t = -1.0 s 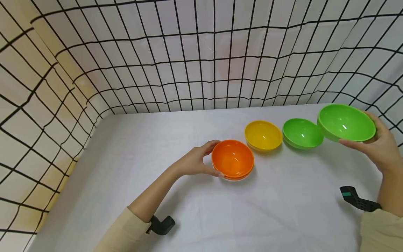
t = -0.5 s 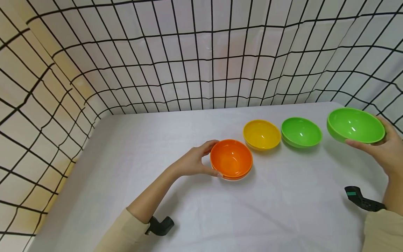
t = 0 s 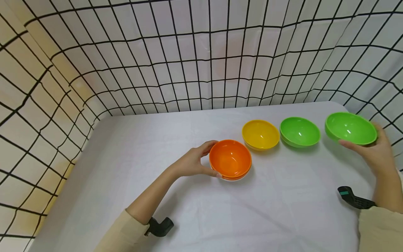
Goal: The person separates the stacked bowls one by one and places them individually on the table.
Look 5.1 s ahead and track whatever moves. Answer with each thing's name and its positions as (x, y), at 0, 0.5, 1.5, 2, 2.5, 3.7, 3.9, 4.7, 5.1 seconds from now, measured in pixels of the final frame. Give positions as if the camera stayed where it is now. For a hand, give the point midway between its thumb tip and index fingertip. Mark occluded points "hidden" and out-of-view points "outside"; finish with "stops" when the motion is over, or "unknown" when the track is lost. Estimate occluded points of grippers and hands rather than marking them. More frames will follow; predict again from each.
right hand: (354, 132) (352, 134) (351, 136) (353, 136) (363, 132) (323, 115) (307, 120) (249, 147) (243, 153)

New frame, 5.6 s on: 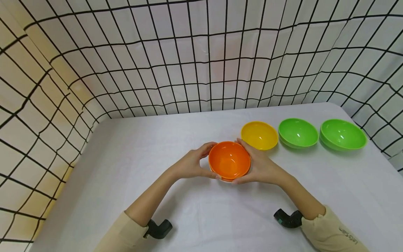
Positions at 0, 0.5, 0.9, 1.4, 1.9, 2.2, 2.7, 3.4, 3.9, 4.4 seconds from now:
orange plastic bowl: (230, 160) (229, 160) (229, 160) (229, 160) (229, 159) (229, 159) (230, 159) (230, 159) (235, 153) (250, 150)
right hand: (237, 158) (236, 160) (236, 160) (234, 161) (234, 160) (235, 159) (235, 159) (235, 158) (241, 154) (256, 151)

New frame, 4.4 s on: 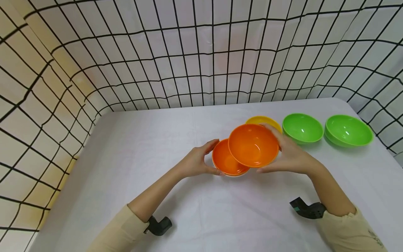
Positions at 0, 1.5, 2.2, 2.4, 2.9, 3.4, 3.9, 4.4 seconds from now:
orange plastic bowl: (254, 146) (284, 155) (279, 167) (278, 168) (278, 167) stops
right hand: (260, 147) (292, 153) (287, 163) stops

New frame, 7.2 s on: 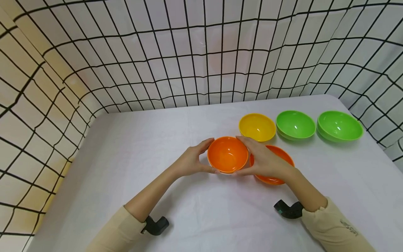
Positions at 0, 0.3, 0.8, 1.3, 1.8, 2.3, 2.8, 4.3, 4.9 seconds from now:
orange plastic bowl: (228, 155) (228, 155) (227, 154) (228, 154) (228, 155) (228, 154) (228, 154) (227, 152) (239, 142)
right hand: (237, 154) (237, 155) (234, 154) (235, 154) (234, 154) (234, 153) (235, 152) (235, 152) (246, 143)

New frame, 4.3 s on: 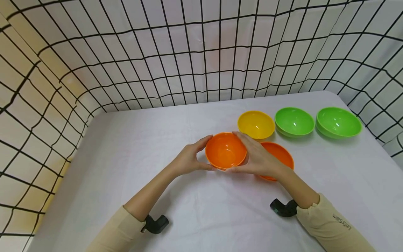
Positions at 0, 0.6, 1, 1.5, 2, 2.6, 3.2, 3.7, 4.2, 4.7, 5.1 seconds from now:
orange plastic bowl: (226, 150) (237, 140) (248, 132) (263, 129) (296, 126) (315, 124) (320, 150) (318, 154) stops
right hand: (233, 150) (245, 140) (255, 133) (271, 130) (304, 127) (323, 124) (327, 145) (325, 150) (324, 152) (322, 152) (324, 148)

